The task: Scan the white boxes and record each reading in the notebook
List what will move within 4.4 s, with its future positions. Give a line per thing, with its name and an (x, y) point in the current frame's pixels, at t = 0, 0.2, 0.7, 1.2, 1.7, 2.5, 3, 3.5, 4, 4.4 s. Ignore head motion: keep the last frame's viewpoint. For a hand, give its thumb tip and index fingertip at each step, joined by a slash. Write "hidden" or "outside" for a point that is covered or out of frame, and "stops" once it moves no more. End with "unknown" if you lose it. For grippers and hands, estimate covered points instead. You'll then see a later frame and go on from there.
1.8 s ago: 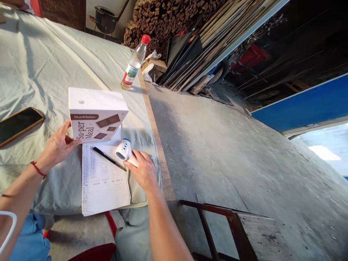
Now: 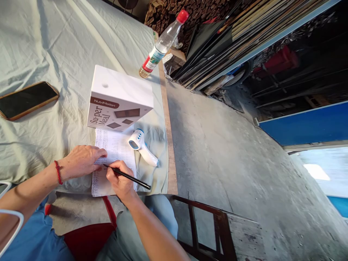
white Super Meal box: (119, 100) (119, 100) (119, 100) (119, 100) (119, 100) (119, 100) (119, 100) (118, 97) (117, 93) (117, 96)
white and blue handheld scanner: (142, 146) (142, 146) (142, 146) (142, 146) (142, 146) (142, 146) (142, 146) (141, 142) (142, 138) (132, 132)
black pen: (127, 176) (126, 177) (127, 176) (127, 176) (129, 176) (130, 176) (137, 161) (125, 142) stops
left hand: (98, 165)/(103, 158) (98, 165)/(103, 158) (98, 166)/(103, 158) (97, 165)/(103, 158) (96, 163)/(103, 159) (96, 164)/(103, 158) (85, 142)/(82, 138) unknown
right hand: (110, 168)/(109, 173) (111, 167)/(110, 172) (111, 168)/(111, 173) (112, 167)/(111, 171) (112, 168)/(112, 172) (114, 167)/(113, 171) (137, 160)/(132, 157) (139, 149)/(144, 140) (135, 147)/(129, 149) (126, 137)/(120, 141)

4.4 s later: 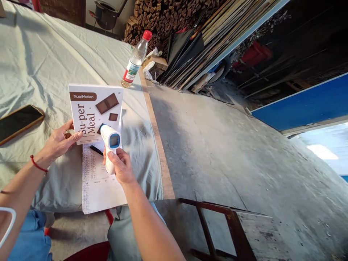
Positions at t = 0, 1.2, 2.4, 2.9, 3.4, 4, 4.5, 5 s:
white Super Meal box: (96, 114) (99, 119) (103, 120) stops
white and blue handheld scanner: (111, 146) (128, 155) (131, 159) stops
black pen: (101, 153) (101, 153) (114, 192) (110, 194) (112, 193) (113, 193) (116, 194) (126, 186)
left hand: (86, 135)/(85, 129) (83, 141)/(80, 126) (87, 179)/(95, 168) (87, 179)/(93, 170) (86, 179)/(94, 168) (86, 179)/(94, 167) (86, 179)/(94, 167) (80, 172)/(77, 167)
right hand: (108, 151)/(105, 154) (127, 161)/(131, 149) (97, 184)/(99, 186) (97, 184)/(97, 189) (99, 183)/(98, 187) (99, 183)/(99, 188) (101, 182)/(100, 187) (119, 174)/(114, 174)

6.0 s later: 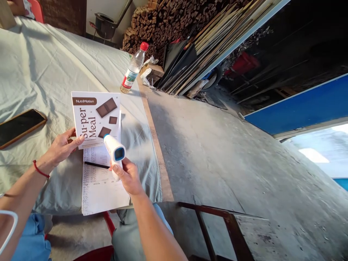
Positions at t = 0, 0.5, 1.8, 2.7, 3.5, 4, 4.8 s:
white Super Meal box: (96, 118) (96, 118) (105, 126) (108, 125) stops
white and blue handheld scanner: (115, 154) (111, 148) (122, 162) (132, 165) stops
black pen: (99, 165) (99, 165) (99, 165) (120, 197) (114, 198) (115, 198) (119, 196)
left hand: (87, 137)/(88, 135) (87, 137)/(86, 137) (86, 148)/(80, 137) (88, 180)/(87, 179) stops
right hand: (113, 164)/(112, 165) (108, 156)/(105, 158) (125, 170)/(121, 163) (101, 187)/(101, 187) (99, 189)/(99, 193) (99, 189)/(100, 193) (101, 187)/(103, 192)

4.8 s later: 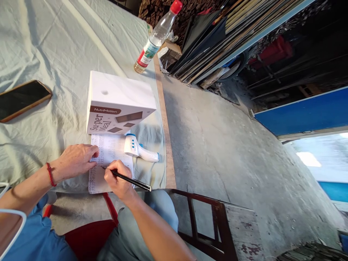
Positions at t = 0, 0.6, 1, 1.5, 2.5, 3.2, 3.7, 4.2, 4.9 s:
white Super Meal box: (120, 103) (120, 103) (120, 103) (118, 103) (110, 97) (113, 96) (117, 107) stops
white and blue handheld scanner: (140, 149) (140, 149) (140, 149) (140, 149) (124, 138) (129, 141) (143, 147) stops
black pen: (127, 178) (136, 179) (146, 157) (101, 151) (99, 173) (99, 173) (99, 173) (145, 163) (124, 181)
left hand: (93, 160)/(93, 160) (93, 161)/(93, 159) (80, 138)/(79, 136) (101, 131)/(96, 107) (100, 120)/(95, 113) (102, 121)/(96, 117) (96, 131)/(93, 115) (92, 160)/(88, 157) (93, 166)/(101, 157)
right hand: (108, 169)/(110, 174) (115, 166)/(116, 169) (125, 159)/(120, 160) (111, 154)/(108, 152) (123, 143)/(115, 146) (135, 142)/(116, 143) (131, 159)/(129, 155) (121, 171)/(121, 173) (104, 169)/(104, 176)

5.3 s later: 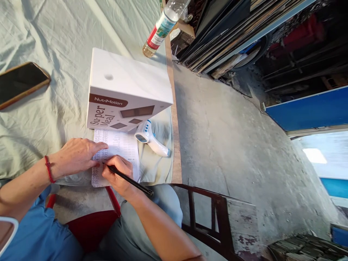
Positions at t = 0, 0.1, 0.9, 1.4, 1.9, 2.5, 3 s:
black pen: (128, 178) (128, 178) (131, 179) (136, 178) (141, 177) (126, 163) (120, 163)
left hand: (95, 160)/(103, 151) (95, 160)/(103, 152) (95, 160)/(103, 151) (95, 162)/(103, 151) (98, 152)/(102, 146) (87, 143)/(90, 138) (73, 160)/(79, 149)
right hand: (107, 164)/(108, 172) (107, 164)/(108, 171) (110, 164)/(110, 171) (113, 164)/(113, 169) (116, 159)/(115, 161) (109, 154)/(108, 151) (106, 153)/(103, 151)

